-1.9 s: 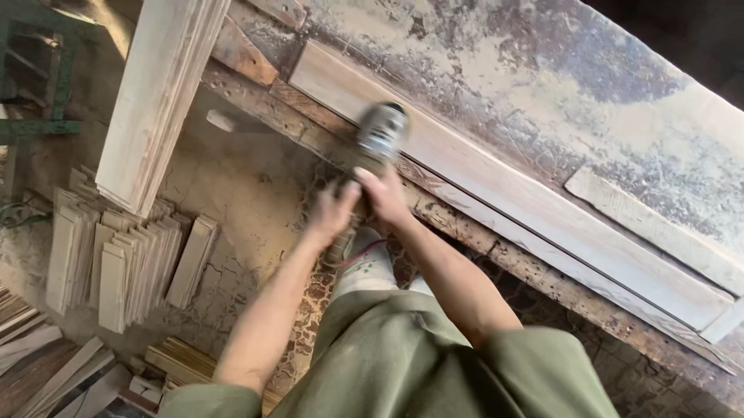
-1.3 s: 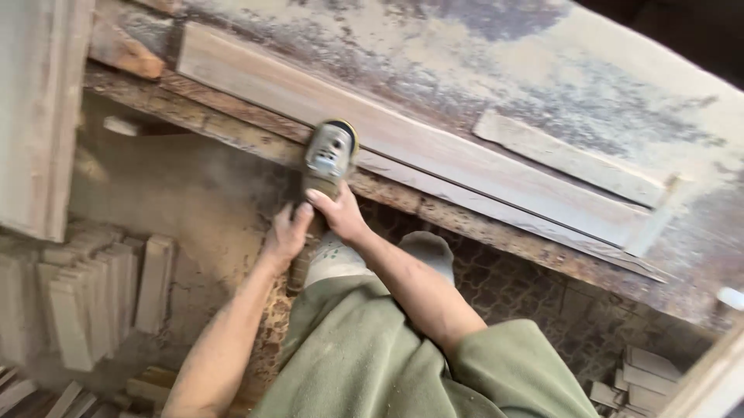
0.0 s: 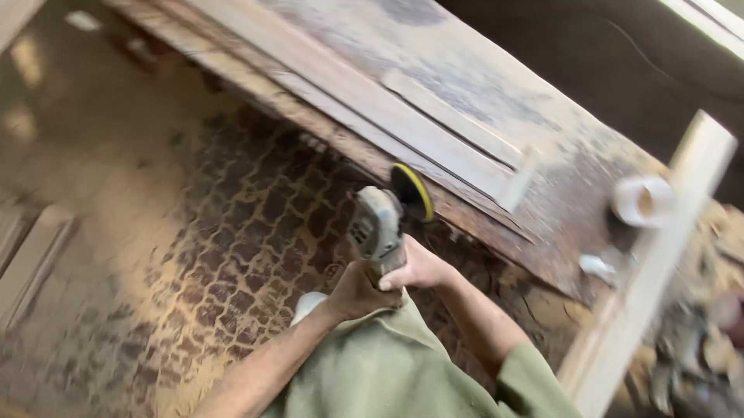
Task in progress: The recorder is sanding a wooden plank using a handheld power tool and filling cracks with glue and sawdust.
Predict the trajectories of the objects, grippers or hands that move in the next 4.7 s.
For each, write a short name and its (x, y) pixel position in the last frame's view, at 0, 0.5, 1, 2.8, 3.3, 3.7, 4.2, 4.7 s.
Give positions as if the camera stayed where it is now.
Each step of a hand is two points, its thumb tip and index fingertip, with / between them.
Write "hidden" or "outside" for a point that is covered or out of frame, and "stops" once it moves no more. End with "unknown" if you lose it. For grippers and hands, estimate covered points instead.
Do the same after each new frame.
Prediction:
olive power sander with yellow-rimmed disc: (381, 242) (538, 203) (582, 193) (540, 127) stops
long pale wooden plank: (355, 99) (355, 99) (396, 87) (265, 186) outside outside hidden hidden
long pale wooden plank with a crack: (645, 279) (645, 279) (645, 279) (645, 279) (645, 279) (645, 279) (645, 279) (707, 188)
left hand: (399, 298)/(393, 289) (374, 176)/(362, 166) (395, 106)/(348, 80) (299, 200)/(288, 191) (0, 30)/outside outside outside (301, 98)/(282, 69)
right hand: (382, 282)/(371, 246) (520, 213)/(541, 217) (561, 202)/(605, 211) unknown

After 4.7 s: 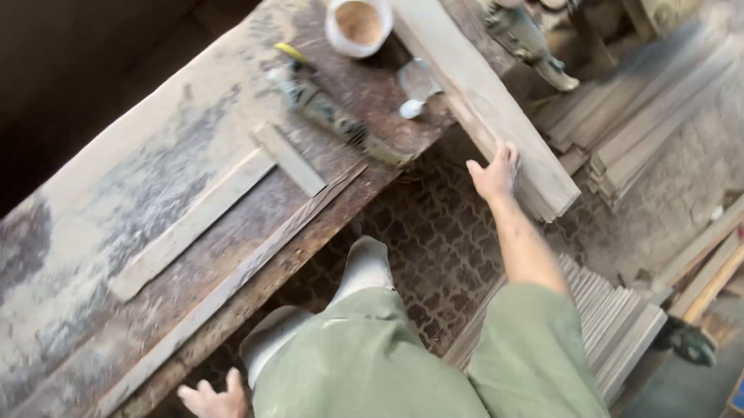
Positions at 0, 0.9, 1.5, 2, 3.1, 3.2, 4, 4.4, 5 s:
long pale wooden plank with a crack: (459, 70) (402, 76) (237, 361) outside (229, 389) stops
left hand: (235, 371)/(206, 382) (319, 331)/(304, 330) outside outside outside outside outside outside outside
right hand: (469, 167)/(498, 145) (508, 170)/(523, 133) (322, 314)/(283, 304) (285, 344)/(258, 326) (128, 345)/(84, 308) (120, 363)/(81, 328) (119, 379)/(92, 341) (123, 377)/(96, 340) (126, 377)/(94, 342)

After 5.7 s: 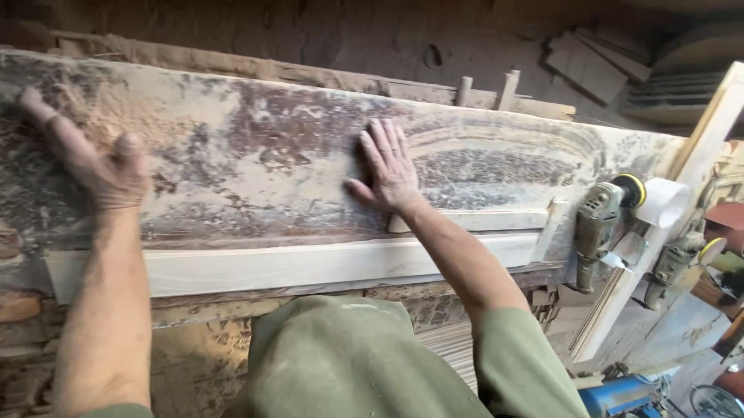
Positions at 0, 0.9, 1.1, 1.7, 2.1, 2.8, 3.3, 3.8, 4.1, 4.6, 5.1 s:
white plastic sawdust scoop: (660, 203) (660, 203) (660, 203) (660, 203) (660, 203) (503, 125) (301, 24) (107, 36) (114, 41) outside (625, 218)
left hand: (123, 147)/(29, 109) (147, 232)/(130, 249) (138, 239)/(104, 237) (99, 124)/(78, 123) (175, 204)/(106, 212) (476, 202)/(448, 172) (149, 183)/(97, 160) (30, 55)/outside (63, 97)/(24, 91) (51, 126)/(10, 98) (347, 293)/(331, 271)
right hand: (349, 180)/(364, 131) (233, 187)/(247, 122) (44, 214)/outside (420, 258)/(450, 240) (632, 228)/(654, 229) unknown

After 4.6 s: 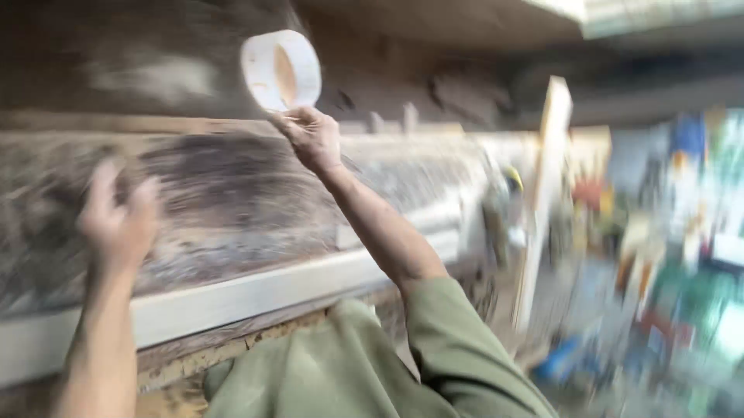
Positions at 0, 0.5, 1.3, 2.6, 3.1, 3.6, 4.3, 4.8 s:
long pale wooden plank with a crack: (250, 296) (250, 296) (276, 277) (389, 276) stops
white plastic sawdust scoop: (280, 72) (556, 217) (564, 217) stops
small white glue bottle: (549, 255) (549, 255) (549, 255) (553, 314) (523, 333) (496, 330) (460, 306) (455, 287)
left hand: (157, 191)/(132, 174) (375, 300)/(361, 282) (399, 301)/(394, 286) (585, 333)/(580, 313) (566, 331)/(558, 326) (539, 329)/(530, 324) (500, 304)/(491, 298) (496, 293)/(490, 282)
right hand: (285, 122)/(292, 121) (562, 233)/(562, 242) (518, 304)/(524, 292) (591, 322)/(594, 311) (591, 235)/(589, 233) (580, 266)/(579, 271) (505, 282)/(515, 263) (495, 294)/(519, 268)

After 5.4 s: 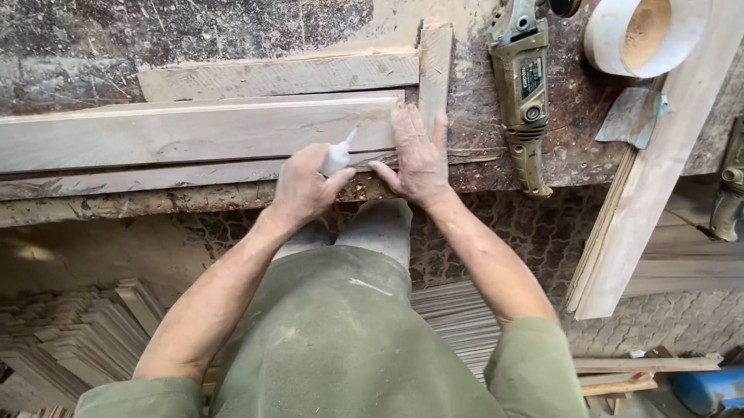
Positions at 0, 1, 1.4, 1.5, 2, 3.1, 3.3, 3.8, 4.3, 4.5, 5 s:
small white glue bottle: (337, 157) (399, 150) (399, 149) (395, 152) (365, 156) (272, 169) (212, 182) (162, 187) (169, 190) (178, 182) (195, 185)
left hand: (350, 173)/(330, 165) (410, 151)/(391, 166) (409, 151)/(391, 164) (405, 153)/(386, 167) (375, 159)/(360, 177) (276, 170)/(272, 184) (219, 178)/(223, 194) (164, 182)/(172, 191) (175, 184)/(182, 199) (185, 179)/(191, 186) (201, 181)/(205, 187)
right hand: (366, 168)/(390, 115) (428, 173)/(464, 132) (427, 174)/(464, 132) (426, 174)/(463, 133) (424, 174)/(461, 133) (415, 177)/(449, 138) (415, 174)/(447, 135) (415, 168)/(455, 123) (419, 168)/(461, 122) (420, 167)/(458, 121) (422, 196)/(438, 171)

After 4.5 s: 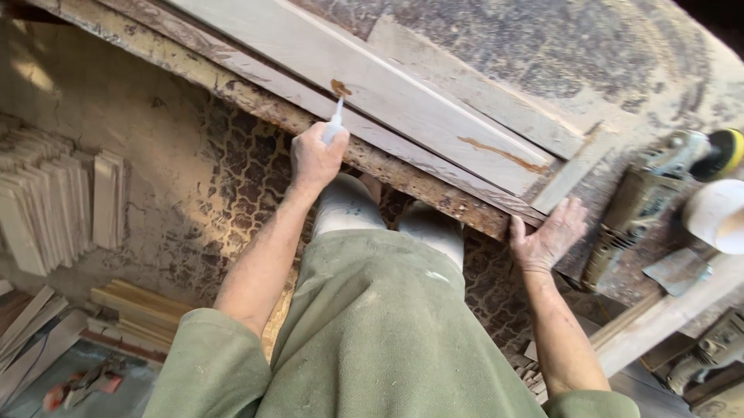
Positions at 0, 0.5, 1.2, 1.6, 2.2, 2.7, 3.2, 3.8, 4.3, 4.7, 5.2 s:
small white glue bottle: (332, 129) (343, 139) (396, 197) (408, 193) (405, 168) (445, 166) (414, 148) outside outside outside outside
gray-blue sandpaper piece: (679, 271) (679, 271) (679, 271) (679, 271) (679, 271) (672, 254) (489, 248) (424, 128) (505, 109) (468, 97) (392, 89)
left hand: (344, 131)/(336, 137) (355, 140)/(346, 144) (410, 202)/(395, 204) (421, 199)/(405, 201) (421, 174)/(406, 172) (458, 174)/(443, 173) (427, 156)/(415, 152) (365, 16)/(354, 9) outside outside outside
right hand: (514, 218)/(567, 200) (529, 248)/(557, 236) (672, 236)/(668, 231) (677, 227)/(669, 233) (608, 238)/(614, 247) (665, 268)/(673, 271) (482, 251)/(494, 233) (413, 137)/(423, 117) (476, 110)/(493, 97) (446, 104)/(456, 89) (385, 106)/(399, 76)

